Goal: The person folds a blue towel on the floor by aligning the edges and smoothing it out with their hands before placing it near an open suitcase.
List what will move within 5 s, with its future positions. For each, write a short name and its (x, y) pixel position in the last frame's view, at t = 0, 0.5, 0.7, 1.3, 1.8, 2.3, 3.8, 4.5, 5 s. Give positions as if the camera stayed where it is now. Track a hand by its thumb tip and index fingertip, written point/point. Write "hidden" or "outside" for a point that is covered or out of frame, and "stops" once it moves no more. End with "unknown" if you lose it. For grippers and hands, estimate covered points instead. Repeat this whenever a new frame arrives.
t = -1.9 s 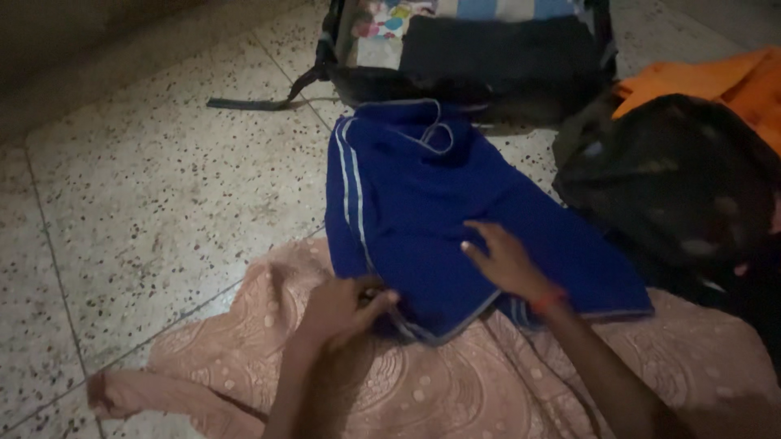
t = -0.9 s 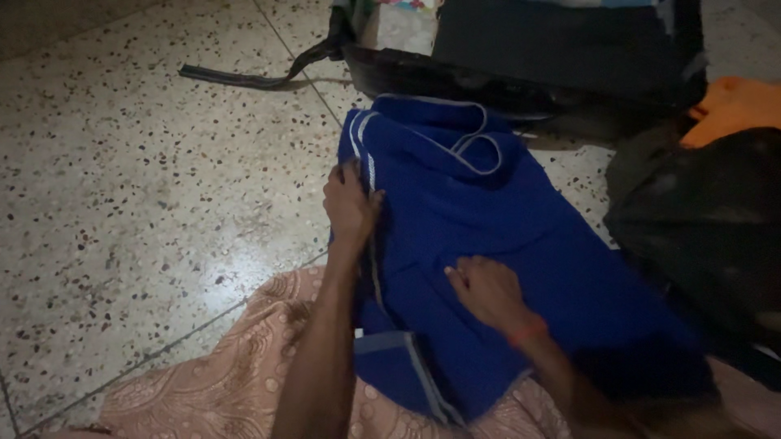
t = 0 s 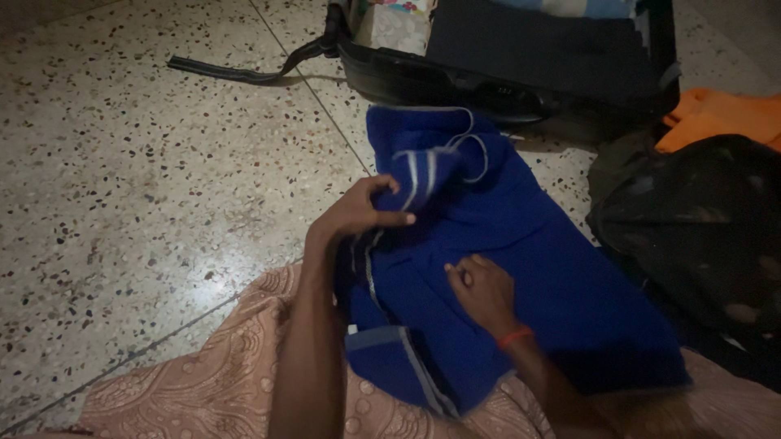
blue towel with white stripes: (488, 262) (489, 258) (489, 257) (490, 258) (465, 253) (493, 244) (470, 280) (488, 260) (491, 276)
left hand: (405, 215)/(397, 201) (392, 193)/(385, 166) (367, 165)/(361, 168) (385, 169)/(370, 177) (369, 159)/(354, 155) (358, 148)/(345, 140) (401, 186)/(391, 178) (309, 137)/(296, 130) (387, 173)/(384, 156)
right hand: (450, 269)/(461, 284) (451, 268)/(462, 285) (452, 269)/(463, 287) (454, 247)/(461, 242) (482, 183)/(487, 164) (660, 120)/(681, 133) (593, 292)/(567, 269) (702, 182)/(705, 172) (534, 402)/(504, 345)

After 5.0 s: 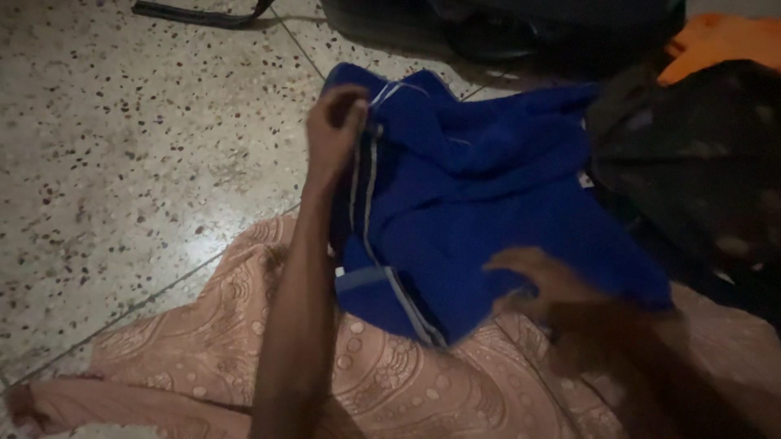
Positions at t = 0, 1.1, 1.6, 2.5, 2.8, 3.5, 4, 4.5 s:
blue towel with white stripes: (476, 207) (473, 208) (468, 209) (476, 98) (473, 121) (470, 159) (474, 149) (467, 175)
left hand: (368, 109)/(364, 92) (262, 236)/(266, 234) (368, 308)/(373, 254) (294, 199)/(298, 187) (279, 228)/(280, 219) (258, 254)/(245, 231) (266, 256)/(242, 237) (293, 237)/(251, 231)
right hand: (517, 320)/(489, 273) (559, 287)/(544, 260) (554, 274)/(535, 265) (591, 218)/(573, 203) (600, 248)/(581, 228) (580, 295)/(580, 268) (644, 247)/(667, 225) (588, 249)/(592, 222)

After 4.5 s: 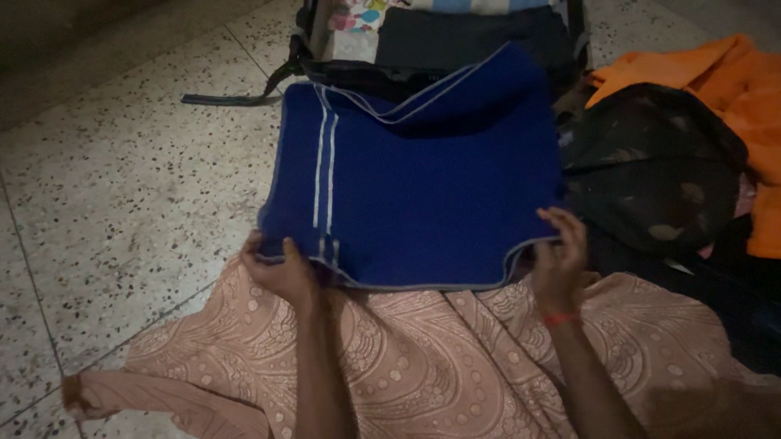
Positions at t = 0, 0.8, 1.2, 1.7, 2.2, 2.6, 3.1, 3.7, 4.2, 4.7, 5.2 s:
left hand: (289, 237)/(257, 231) (313, 225)/(306, 213) (359, 237)/(358, 207) (423, 243)/(418, 226) (440, 251)/(440, 238) (444, 253)/(443, 240) (420, 241)/(415, 232) (411, 243)/(413, 238) (439, 257)/(411, 229) (429, 251)/(423, 239) (408, 237)/(402, 220)
right hand: (539, 241)/(538, 217) (555, 222)/(540, 220) (487, 241)/(484, 238) (469, 243)/(476, 233) (448, 258)/(451, 244) (444, 267)/(448, 245) (439, 266)/(448, 247) (434, 265)/(442, 249) (437, 269)/(450, 233) (439, 264)/(450, 225) (460, 264)/(488, 221)

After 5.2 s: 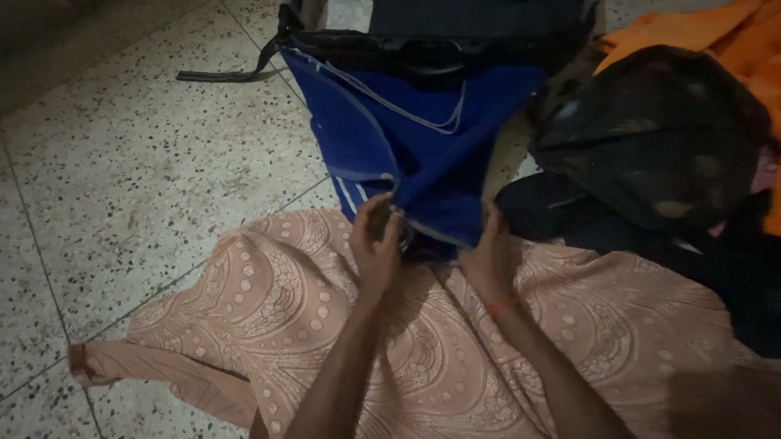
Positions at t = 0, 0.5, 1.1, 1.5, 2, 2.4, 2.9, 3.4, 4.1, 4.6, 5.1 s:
blue towel with white stripes: (415, 149) (402, 157) (406, 168) (405, 184) (402, 189) (411, 182) (415, 177) (422, 189) (427, 190) (426, 187) (435, 178)
left hand: (397, 215)/(391, 197) (350, 215)/(344, 199) (318, 223)/(324, 202) (318, 228)/(335, 211) (346, 233)/(367, 223) (378, 251)/(390, 243) (434, 282)/(460, 255) (374, 240)/(380, 234) (377, 214)/(384, 202) (364, 178)/(363, 161) (297, 82)/(301, 77)
right hand: (455, 242)/(485, 197) (432, 256)/(449, 209) (503, 209)/(527, 181) (458, 262)/(466, 221) (473, 271)/(453, 233) (526, 244)/(516, 209) (442, 264)/(439, 231) (451, 258)/(455, 231) (455, 260)/(453, 240) (491, 260)/(494, 246) (527, 251)/(534, 243)

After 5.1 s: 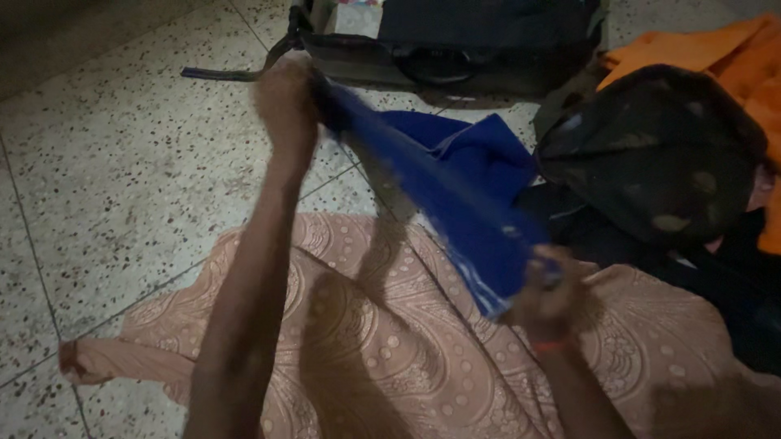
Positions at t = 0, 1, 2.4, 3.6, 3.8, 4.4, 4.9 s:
blue towel with white stripes: (449, 183) (461, 185) (467, 195) (417, 216) (407, 194) (441, 156) (443, 157)
left hand: (316, 82)/(320, 77) (464, 230)/(460, 227) (449, 147)/(466, 144) (319, 201)/(314, 171) (328, 154)/(337, 122) (385, 238)/(390, 204) (353, 203)/(331, 194)
right hand: (538, 261)/(546, 253) (466, 291)/(480, 263) (478, 286)/(473, 267) (586, 225)/(581, 213) (560, 165)/(554, 151) (580, 214)/(571, 194) (565, 215)/(561, 191)

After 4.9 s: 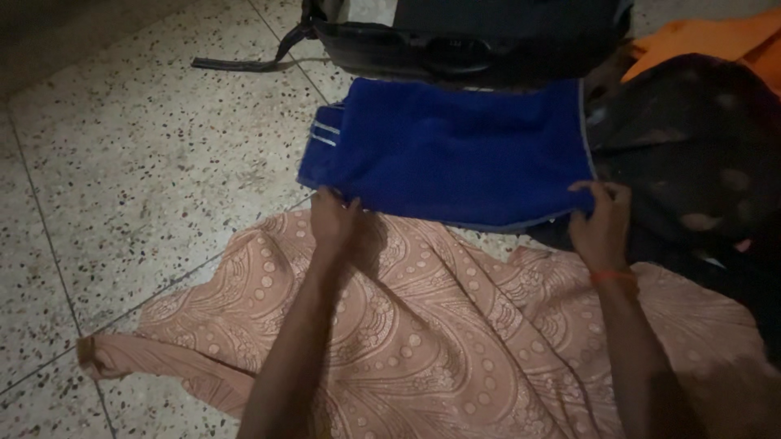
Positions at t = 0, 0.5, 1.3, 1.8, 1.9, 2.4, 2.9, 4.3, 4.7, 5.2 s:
blue towel with white stripes: (454, 152) (465, 152) (464, 160) (467, 159) (467, 161) (471, 166) (462, 165) (459, 162) (459, 159) (465, 165)
left hand: (360, 200)/(338, 190) (341, 186)/(324, 162) (338, 181)/(312, 172) (356, 170)/(356, 153) (349, 172)/(344, 157) (306, 169)/(327, 160) (313, 178)/(296, 170) (329, 175)/(311, 161) (325, 167)/(320, 167) (339, 181)/(301, 175)
right hand: (579, 213)/(575, 188) (613, 206)/(604, 191) (492, 241)/(504, 206) (506, 234)/(501, 213) (505, 236)/(502, 213) (510, 236)/(505, 216) (507, 240)/(501, 215) (608, 228)/(600, 223) (565, 212)/(593, 193) (484, 247)/(482, 210)

